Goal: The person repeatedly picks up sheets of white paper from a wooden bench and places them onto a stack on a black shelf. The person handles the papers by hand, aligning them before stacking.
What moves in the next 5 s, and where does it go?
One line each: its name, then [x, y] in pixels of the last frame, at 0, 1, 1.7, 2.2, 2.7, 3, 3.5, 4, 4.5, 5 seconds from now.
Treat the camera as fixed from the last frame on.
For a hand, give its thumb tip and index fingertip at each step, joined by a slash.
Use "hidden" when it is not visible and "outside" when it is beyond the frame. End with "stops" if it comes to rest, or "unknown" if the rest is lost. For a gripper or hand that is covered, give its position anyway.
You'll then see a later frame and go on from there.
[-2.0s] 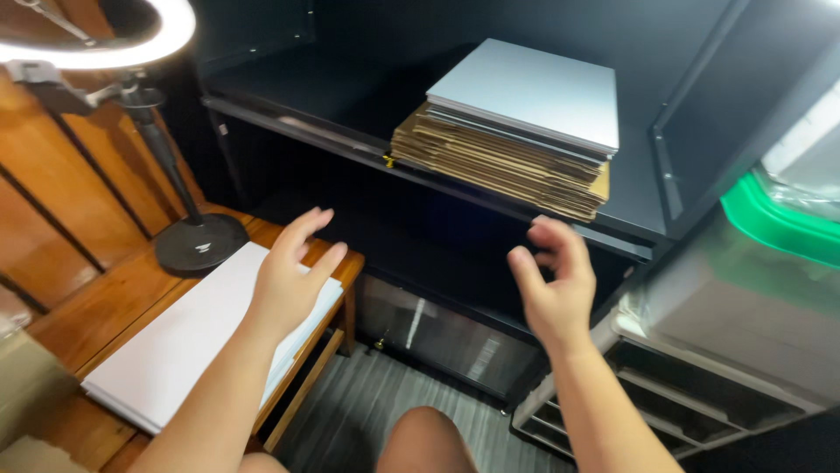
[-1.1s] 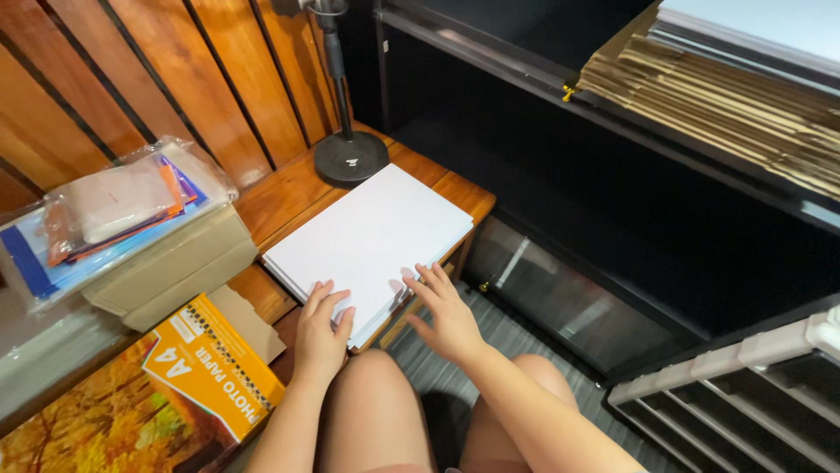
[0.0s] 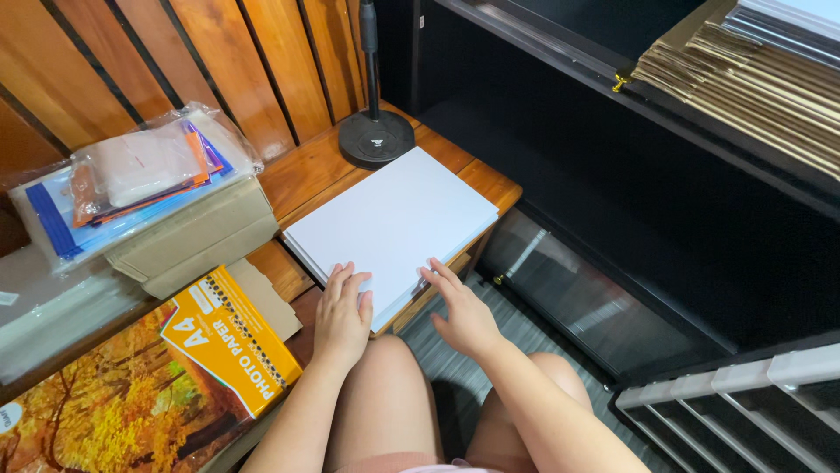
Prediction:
white paper sheet: [391, 231] [391, 231] [391, 231] [391, 231] [391, 231] [391, 231] [391, 231] [398, 231] [400, 231] [413, 234]
left hand: [369, 293]/[368, 278] [369, 294]/[367, 278] [369, 294]/[368, 279] [369, 294]/[368, 279] [369, 293]/[368, 278] [369, 293]/[368, 279] [358, 269]/[350, 255] [315, 241]/[295, 224] [325, 249]/[301, 235] [347, 271]/[319, 260]
right hand: [435, 320]/[423, 272] [443, 322]/[423, 273] [437, 321]/[422, 273] [436, 321]/[422, 272] [435, 321]/[423, 272] [434, 320]/[423, 272] [434, 320]/[423, 273] [418, 318]/[438, 277] [417, 300]/[436, 279] [444, 303]/[466, 276]

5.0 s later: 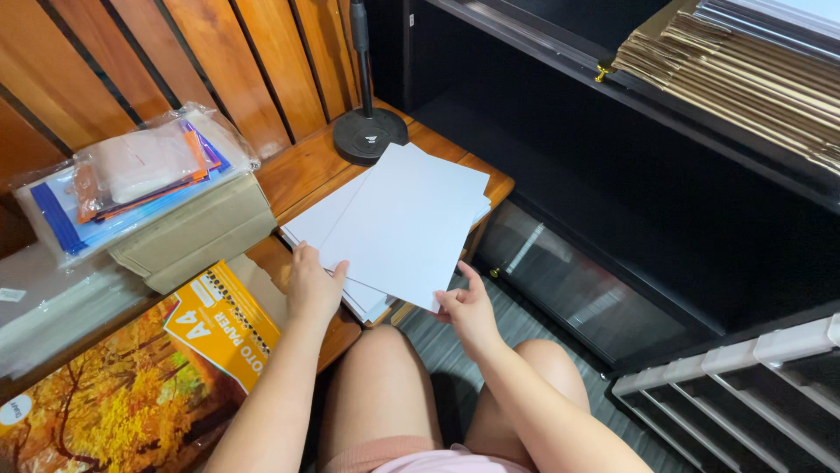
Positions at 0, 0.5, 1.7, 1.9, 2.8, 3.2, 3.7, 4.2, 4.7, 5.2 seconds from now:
white paper sheet: [406, 225] [406, 225] [408, 225] [409, 225] [408, 224] [407, 223] [417, 201] [478, 87] outside outside
left hand: [343, 265]/[317, 255] [365, 280]/[351, 259] [396, 305]/[365, 265] [396, 304]/[365, 265] [395, 304]/[365, 264] [392, 299]/[364, 271] [372, 273]/[361, 247] [408, 186]/[396, 142] [591, 41]/outside outside
right hand: [439, 294]/[460, 267] [462, 286]/[468, 264] [449, 301]/[463, 265] [450, 301]/[463, 265] [450, 300]/[464, 264] [454, 296]/[467, 267] [478, 268]/[491, 241] [569, 182]/[591, 144] [803, 83]/outside outside

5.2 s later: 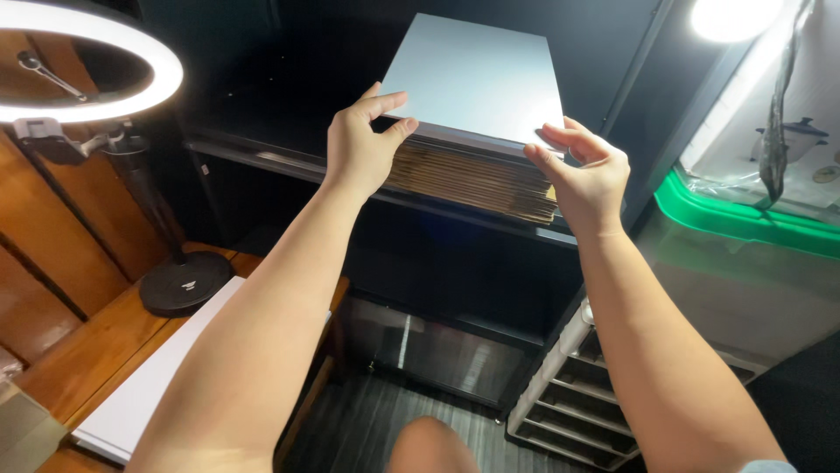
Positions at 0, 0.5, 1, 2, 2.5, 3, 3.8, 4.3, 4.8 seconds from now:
white paper sheet: [475, 76] [494, 89] [492, 105] [493, 109] [491, 109] [493, 109] [470, 124] stops
left hand: [415, 123]/[405, 96] [432, 121]/[432, 103] [436, 128]/[433, 114] [434, 131]/[431, 116] [431, 132]/[432, 116] [430, 134]/[433, 116] [285, 357]/[285, 343] [219, 454]/[215, 435] [226, 448]/[214, 430]
right hand: [528, 146]/[546, 130] [531, 141]/[546, 130] [528, 145]/[542, 136] [533, 151]/[541, 144] [538, 151]/[547, 145] [541, 153]/[549, 148] [414, 296]/[413, 297] [291, 405]/[283, 392] [277, 443]/[264, 405]

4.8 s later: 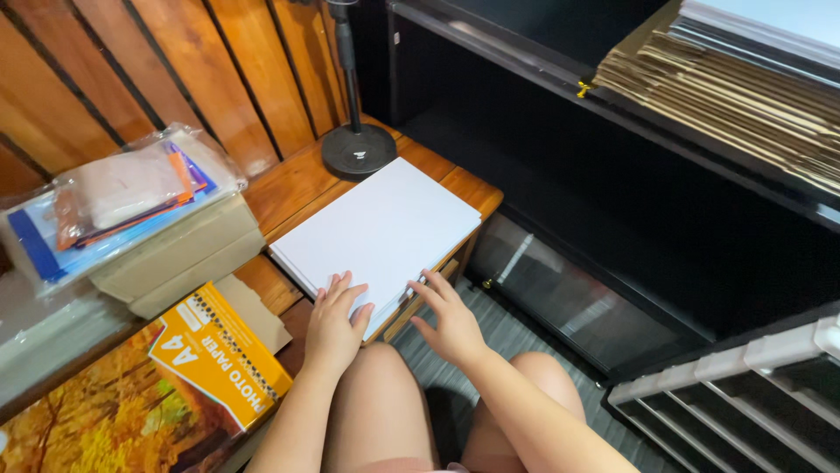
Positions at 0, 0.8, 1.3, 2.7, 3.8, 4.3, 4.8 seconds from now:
white paper sheet: [375, 240] [375, 240] [375, 240] [381, 239] [391, 244] [403, 243] [404, 242]
left hand: [372, 306]/[366, 287] [372, 305]/[367, 287] [371, 306]/[366, 287] [316, 259]/[280, 239] [347, 287]/[306, 267] [369, 308]/[339, 284] [390, 322]/[351, 289]
right hand: [413, 320]/[410, 284] [409, 325]/[401, 280] [409, 327]/[401, 281] [410, 327]/[405, 282] [413, 317]/[440, 276] [424, 331]/[454, 276] [442, 323]/[456, 278]

